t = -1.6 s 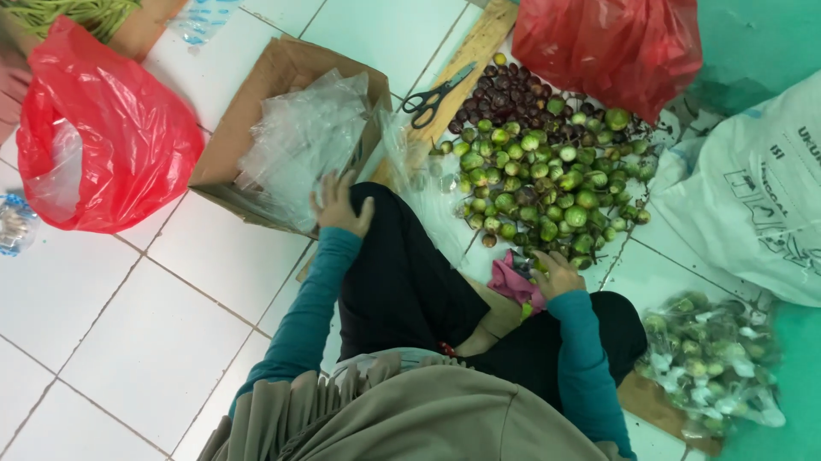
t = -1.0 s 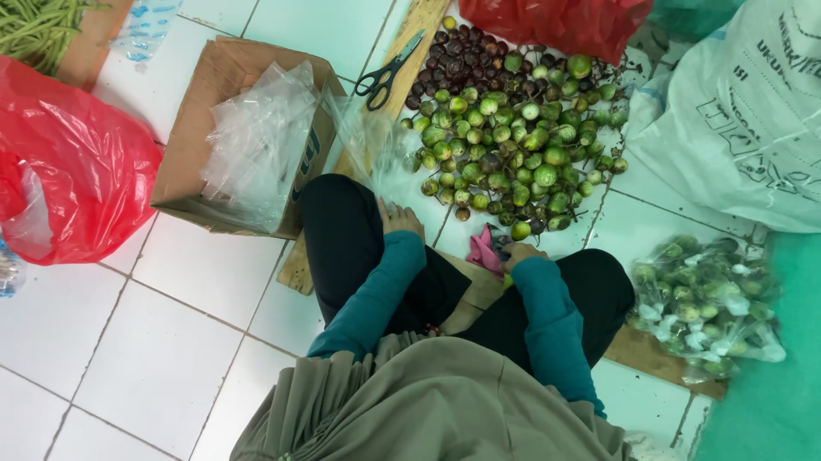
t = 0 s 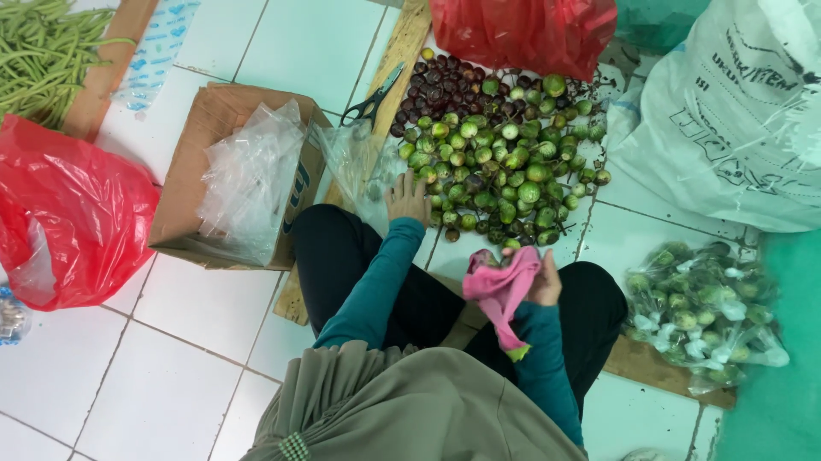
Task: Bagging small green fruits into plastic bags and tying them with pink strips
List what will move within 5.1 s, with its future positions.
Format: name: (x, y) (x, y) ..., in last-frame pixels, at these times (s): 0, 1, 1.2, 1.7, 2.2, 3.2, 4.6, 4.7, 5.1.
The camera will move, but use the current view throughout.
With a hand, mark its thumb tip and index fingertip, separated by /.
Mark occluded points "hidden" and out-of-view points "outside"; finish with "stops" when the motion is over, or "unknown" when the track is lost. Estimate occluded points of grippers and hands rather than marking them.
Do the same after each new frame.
pink cloth: (502, 288) (458, 286) (455, 278) (450, 273) (453, 272) (462, 275) (457, 272) (455, 275) (452, 267)
small round green fruit: hidden hidden (444, 271) (441, 266) (438, 254) (442, 255) (446, 260) (449, 260) (442, 263)
left hand: (428, 196)/(423, 183) (458, 279)/(450, 263) (459, 275)/(451, 267) (456, 270)/(447, 243) (449, 263)/(444, 238) (447, 249)/(435, 233) (455, 267)/(441, 228) (458, 267)/(444, 234) (452, 267)/(448, 248)
right hand: (551, 249)/(512, 248) (449, 259)/(462, 246) (457, 247)/(465, 246) (438, 261)/(459, 244) (452, 250)/(460, 243) (467, 244)/(475, 240) (448, 254)/(455, 247) (446, 253)/(452, 249) (445, 264)/(452, 257)

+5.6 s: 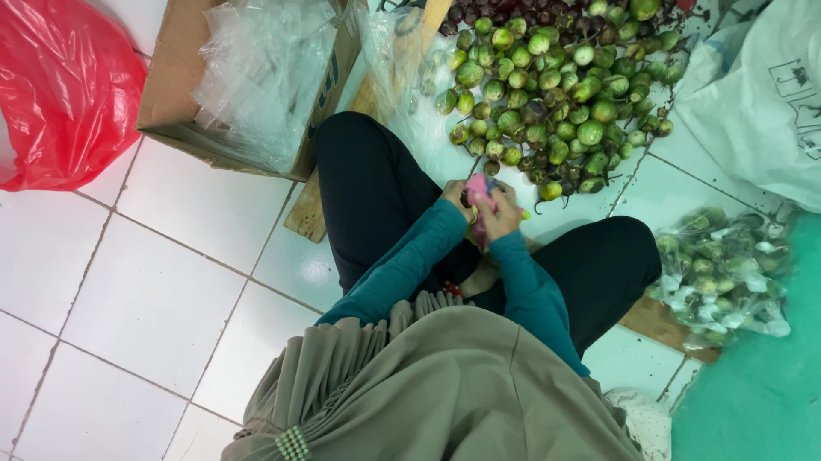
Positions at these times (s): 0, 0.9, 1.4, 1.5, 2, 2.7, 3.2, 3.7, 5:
pink cloth: (478, 202) (488, 209) (491, 205) (492, 209) (490, 208) (490, 207) (486, 207) (492, 209) (534, 228)
clear plastic bag: (431, 138) (431, 138) (431, 138) (431, 138) (431, 138) (431, 138) (431, 138) (431, 138) (456, 144)
small round green fruit: (466, 200) (480, 197) (479, 200) (480, 201) (474, 202) (476, 199) (472, 196) hidden (541, 199)
left hand: (473, 204)/(471, 187) (492, 194)/(485, 168) (489, 214)/(486, 168) (491, 214)/(485, 169) (490, 205)/(479, 163) (490, 212)/(487, 161) (485, 211)/(475, 162) (486, 219)/(490, 170) (474, 174)/(473, 146)
right hand: (474, 197)/(482, 189) (499, 182)/(495, 187) (492, 191)/(499, 191) (505, 184)/(503, 188) (480, 198)/(498, 189) (485, 189)/(492, 186) (480, 195)/(494, 186) (477, 196)/(493, 188) (557, 205)/(569, 179)

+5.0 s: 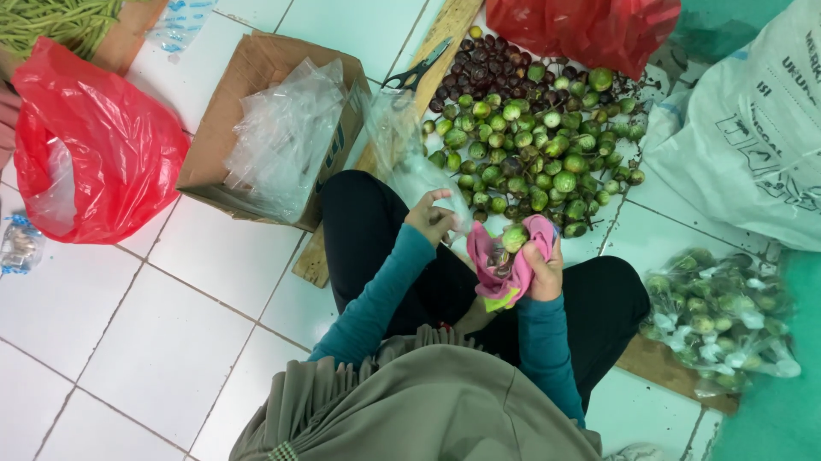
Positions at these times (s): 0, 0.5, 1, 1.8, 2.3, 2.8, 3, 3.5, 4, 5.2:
pink cloth: (511, 265) (504, 279) (496, 291) (486, 302) (492, 288) (478, 281) (483, 278) (494, 280) (520, 280) (517, 280)
clear plastic bag: (432, 192) (477, 230) (484, 251) (485, 257) (480, 259) (482, 257) (477, 261) (481, 247) (417, 190) (409, 189)
small round green fruit: (514, 238) (505, 255) (492, 276) (486, 287) (498, 272) hidden hidden hidden (424, 211) (417, 213)
left hand: (453, 219)/(451, 196) (467, 238)/(467, 204) (481, 254)/(476, 216) (484, 264)/(486, 223) (471, 251)/(479, 224) (474, 245)/(484, 231) (475, 251)/(488, 237) (460, 235)/(469, 223) (399, 180)/(394, 168) (531, 173)/(550, 164)
right hand: (528, 243)/(538, 220) (510, 265)/(519, 241) (472, 282)/(506, 268) (474, 305)/(493, 274) (484, 281)/(500, 269) (475, 270)/(491, 272) (481, 259)/(500, 251) (491, 255)/(506, 250) (561, 246)/(544, 251) (523, 242)/(515, 247)

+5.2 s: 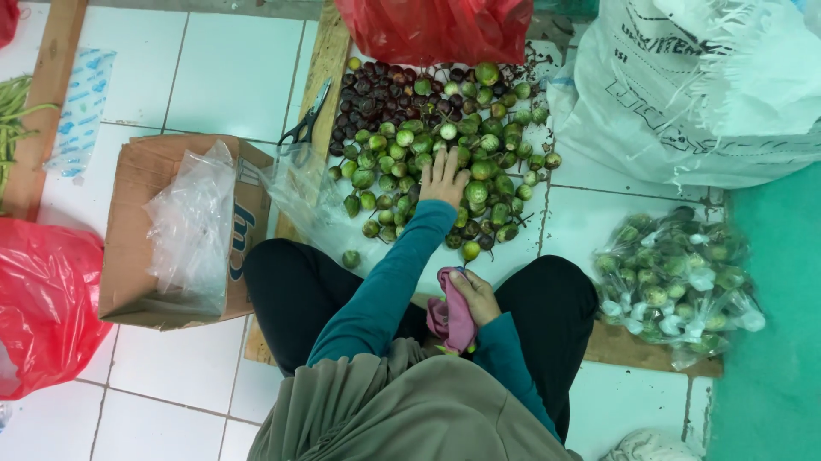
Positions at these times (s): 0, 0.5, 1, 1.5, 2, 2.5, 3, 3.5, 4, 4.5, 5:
pink cloth: (452, 311) (456, 303) (448, 275) (430, 296) (430, 294) (431, 297) (428, 298) (435, 298) (440, 298) (429, 292) (428, 293)
small green fruit with dark stem: hidden hidden (437, 265) (421, 276) (420, 270) (416, 284) (422, 273) (425, 283) (428, 285) (422, 286) (420, 286)
left hand: (451, 188)/(464, 176) (456, 187)/(457, 171) (446, 265)/(442, 251) (438, 284)/(431, 263) (427, 274)/(418, 260) (414, 286)/(422, 284) (431, 281)/(424, 259) (441, 288)/(434, 271) (438, 286)/(433, 270) (432, 283)/(425, 276) (428, 280)/(424, 278)
right hand: (447, 272)/(443, 277) (455, 265)/(450, 269) (443, 257)/(459, 242) (421, 272)/(431, 257) (428, 276)/(431, 268) (440, 275)/(441, 267) (432, 276)/(434, 270) (433, 270)/(437, 273) (439, 266)/(444, 268) (423, 281)/(433, 282) (416, 283)/(430, 278)

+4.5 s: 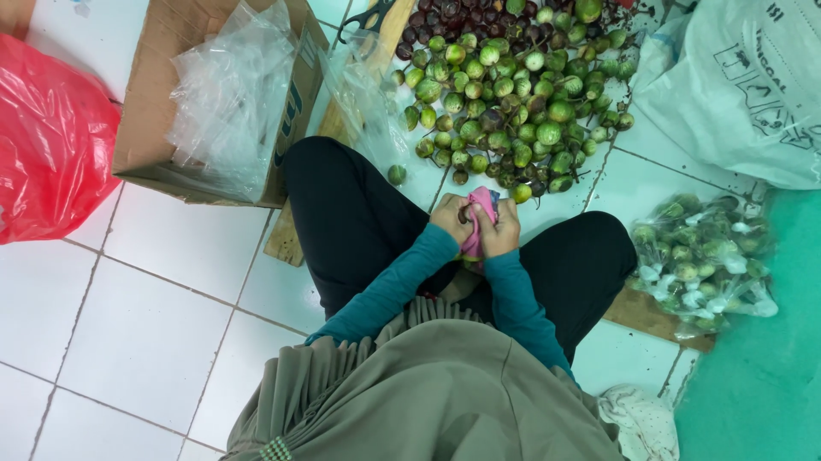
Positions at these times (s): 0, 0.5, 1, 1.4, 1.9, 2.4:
pink cloth: (478, 219) (480, 219) (478, 228) (482, 231) stops
clear plastic bag: (386, 149) (386, 149) (386, 149) (386, 149) (391, 140) (393, 132)
left hand: (476, 213)/(468, 205) (474, 208)/(469, 206) (478, 212)/(474, 189) (474, 213)/(475, 193) (368, 80)/(357, 64) (416, 147)/(415, 144)

